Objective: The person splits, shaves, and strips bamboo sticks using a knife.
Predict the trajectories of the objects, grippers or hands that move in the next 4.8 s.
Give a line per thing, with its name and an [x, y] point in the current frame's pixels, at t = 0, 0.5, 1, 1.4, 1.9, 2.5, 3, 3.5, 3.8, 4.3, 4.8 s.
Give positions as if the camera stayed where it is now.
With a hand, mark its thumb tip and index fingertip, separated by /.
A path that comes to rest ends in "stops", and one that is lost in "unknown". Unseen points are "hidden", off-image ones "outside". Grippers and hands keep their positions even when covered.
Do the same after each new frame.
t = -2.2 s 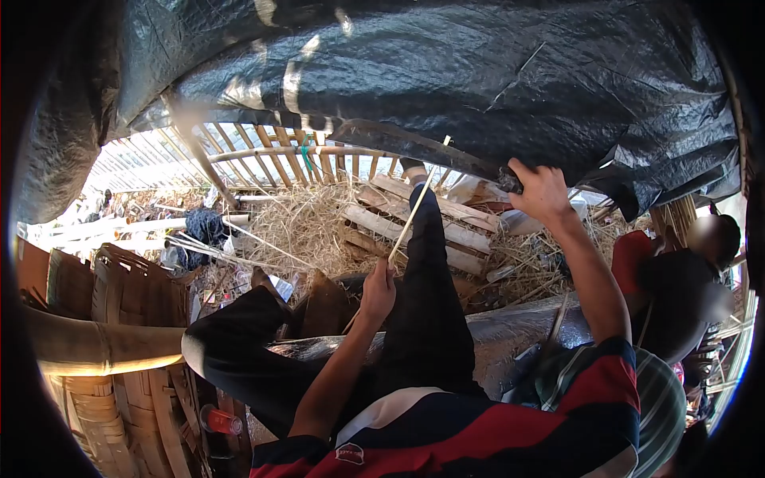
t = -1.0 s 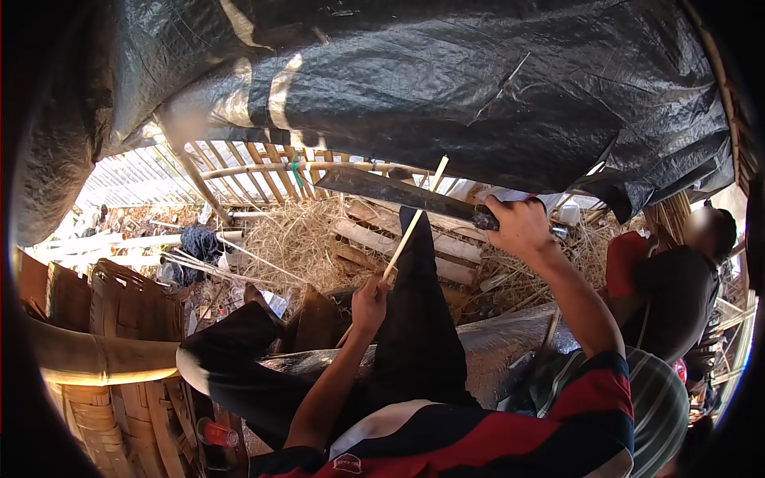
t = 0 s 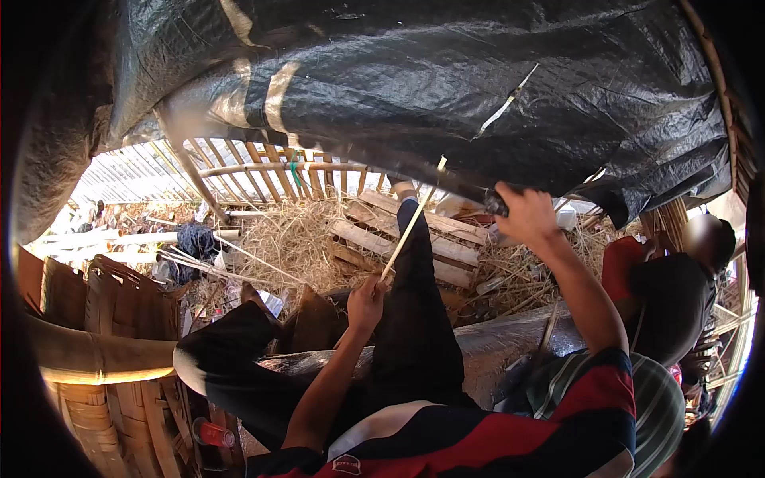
long dark machete knife: [428, 171] [409, 226] [419, 203] [418, 209] [420, 197] [403, 259] [397, 274] [456, 191] [408, 245] [398, 263] [401, 241]
thin bamboo stick: [393, 257] [393, 268] [402, 268] [408, 269] [407, 265] [404, 281] [405, 287] [407, 283] [406, 283] [401, 288] [398, 279]
left hand: [384, 284]/[379, 283] [385, 294]/[381, 294] [394, 291]/[390, 290] [398, 293]/[396, 288] [397, 288]/[393, 287] [394, 298]/[390, 296] [396, 302]/[392, 301] [396, 303]/[392, 302] [396, 305]/[392, 296] [394, 305]/[389, 298] [393, 297]/[388, 293]
right hand: [502, 210]/[498, 185] [487, 255]/[481, 229] [491, 233]/[486, 208] [494, 236]/[486, 214] [493, 230]/[489, 211] [467, 276]/[461, 259] [462, 283]/[454, 264] [503, 241]/[509, 217] [476, 273]/[473, 249] [473, 277]/[466, 255] [477, 259]/[472, 235]

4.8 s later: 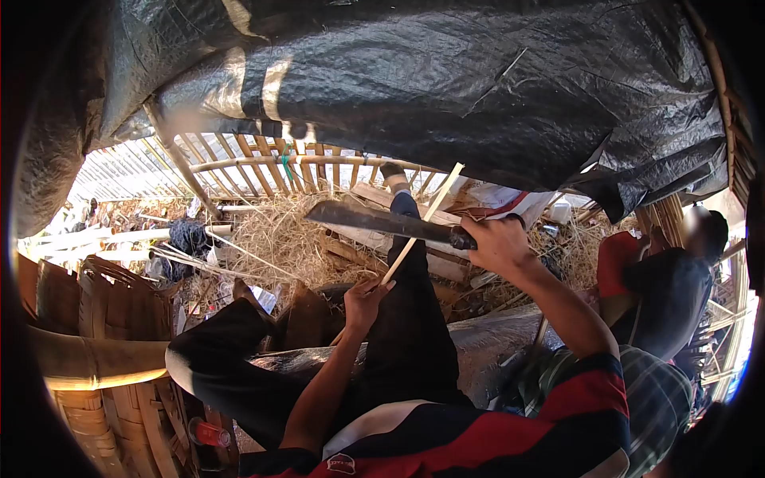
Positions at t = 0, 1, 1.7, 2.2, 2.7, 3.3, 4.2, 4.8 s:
long dark machete knife: [397, 225] [390, 238] [403, 178] [393, 200] [387, 237] [398, 164] [398, 171] [473, 127]
thin bamboo stick: [394, 266] [389, 270] [386, 263] [381, 264] [377, 268] [379, 262] [380, 261] [373, 265]
left hand: [389, 285]/[384, 281] [382, 294]/[377, 290] [382, 286]/[377, 288] [376, 285]/[373, 285] [371, 288]/[370, 289] [376, 282]/[374, 281] [377, 280]/[375, 280] [372, 285]/[370, 285]
right hand: [475, 242]/[470, 218] [459, 242]/[450, 223] [472, 211]/[468, 188] [460, 223]/[455, 201] [451, 232]/[442, 215] [466, 202]/[464, 183] [466, 204]/[463, 185] [509, 181]/[513, 168]

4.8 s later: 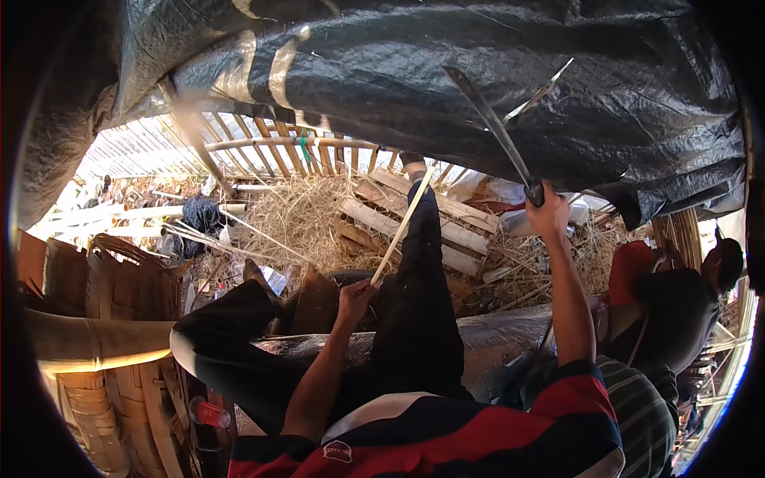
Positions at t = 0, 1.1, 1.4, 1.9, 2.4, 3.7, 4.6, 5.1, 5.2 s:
long dark machete knife: [498, 131] [472, 271] [471, 266] [466, 315] [461, 300] [199, 291] [201, 287] [206, 297] [211, 298]
thin bamboo stick: [382, 265] [414, 286] [347, 251] [250, 209] [219, 249] [194, 297] [197, 299] [194, 306] [197, 308]
left hand: [379, 286]/[377, 285] [411, 297]/[404, 288] [358, 269]/[350, 269] [244, 209]/[276, 202] [218, 245]/[234, 245] [135, 310]/[163, 311] [142, 316]/[173, 313] [145, 329]/[174, 319] [148, 329]/[176, 320]
right hand: [530, 194]/[536, 181] [501, 312]/[506, 302] [491, 315]/[497, 306] [485, 360]/[493, 357] [454, 318]/[464, 311] [250, 349]/[251, 335] [250, 349]/[252, 338] [265, 344]/[265, 334] [270, 350]/[270, 340]

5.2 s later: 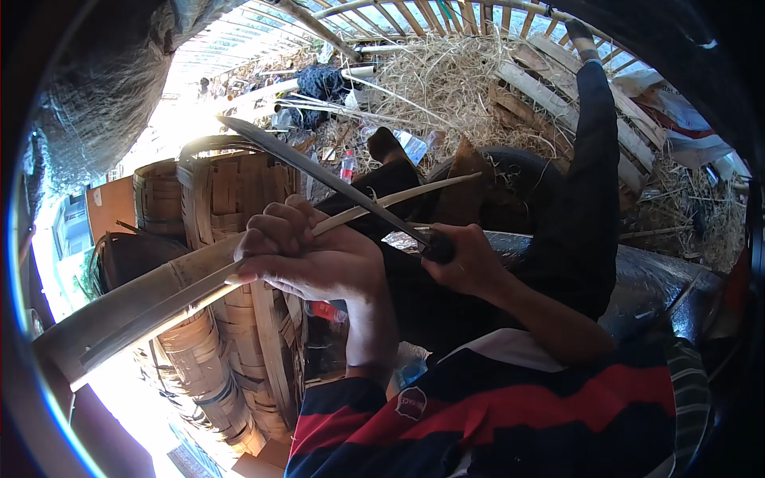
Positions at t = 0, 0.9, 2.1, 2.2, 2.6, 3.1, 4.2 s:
long dark machete knife: [341, 188] [412, 159] [318, 189] [348, 181] [333, 178] [379, 150] [415, 163]
thin bamboo stick: [319, 228] [340, 226] [340, 214] [339, 217] [349, 216] [330, 229] [351, 210]
left hand: [230, 286]/[282, 253] [248, 283]/[298, 247] [246, 274]/[298, 244] [243, 277]/[293, 246] [254, 287]/[303, 253] [268, 295]/[320, 256] [247, 275]/[305, 249]
right hand: [422, 261]/[423, 245] [456, 233]/[460, 226] [421, 259]/[421, 245] [420, 262]/[418, 249] [419, 259]/[422, 250] [431, 242]/[440, 244] [460, 225]/[469, 227]

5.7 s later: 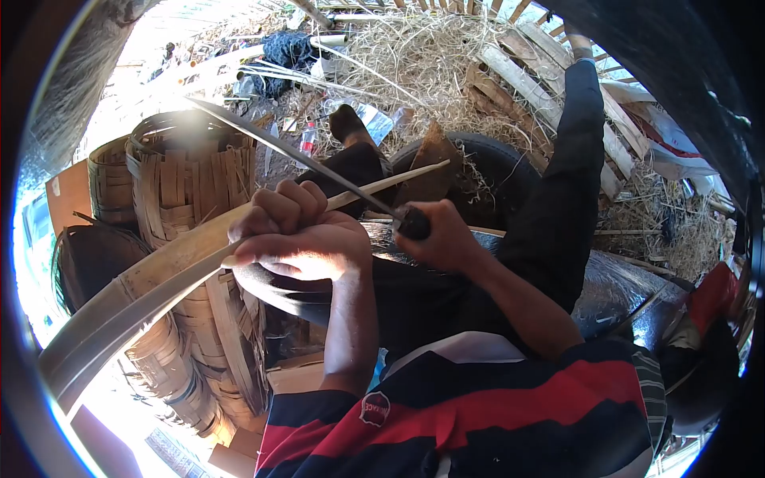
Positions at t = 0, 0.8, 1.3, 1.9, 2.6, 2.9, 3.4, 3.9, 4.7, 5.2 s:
long dark machete knife: [317, 167] [427, 144] [387, 164] [372, 157] [373, 158] [392, 143] [429, 161] [403, 142] [360, 164] [363, 166]
thin bamboo stick: [330, 203] [316, 201] [318, 196] [321, 194] [334, 194] [334, 190] [324, 193] [328, 184] stops
left hand: [231, 260]/[282, 234] [216, 251]/[266, 230] [213, 243]/[266, 224] [216, 244]/[264, 223] [227, 247]/[270, 219] [222, 245]/[269, 214] [212, 239]/[261, 213] [213, 230]/[265, 204] stops
right hand: [401, 233]/[407, 227] [461, 193]/[469, 191] [427, 209]/[432, 205] [415, 207]/[422, 206] [411, 208]/[414, 200] [429, 199]/[436, 195] [449, 186]/[455, 192] [434, 190]/[436, 183] [421, 210]/[424, 207] [419, 207]/[426, 206]

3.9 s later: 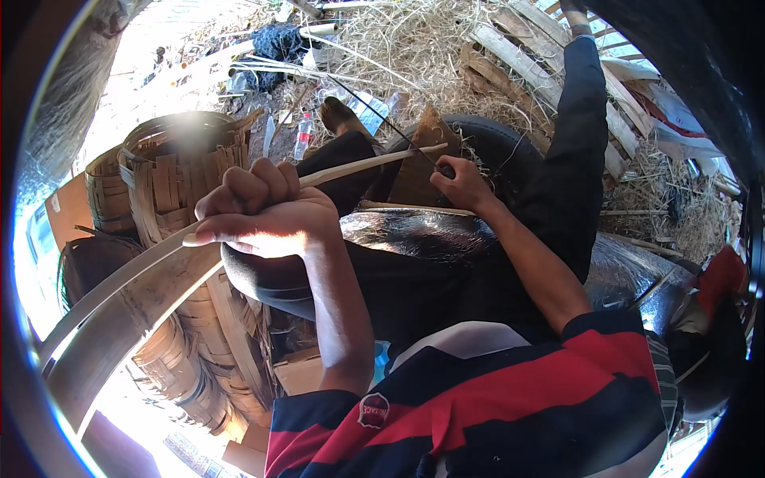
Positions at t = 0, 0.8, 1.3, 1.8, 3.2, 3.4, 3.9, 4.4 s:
long dark machete knife: [394, 128] [350, 154] [352, 156] [359, 141] [404, 133] [419, 124] [435, 133] [391, 133]
thin bamboo stick: [304, 182] [305, 179] [308, 177] hidden [314, 195] [309, 191] [293, 196] [294, 189]
right hand: [429, 176]/[432, 169] [416, 198]/[419, 195] [413, 195]/[420, 193] [418, 191]/[431, 188] [446, 182]/[457, 173] [454, 176]/[462, 165] [465, 184]/[470, 181] [436, 176]/[444, 171]

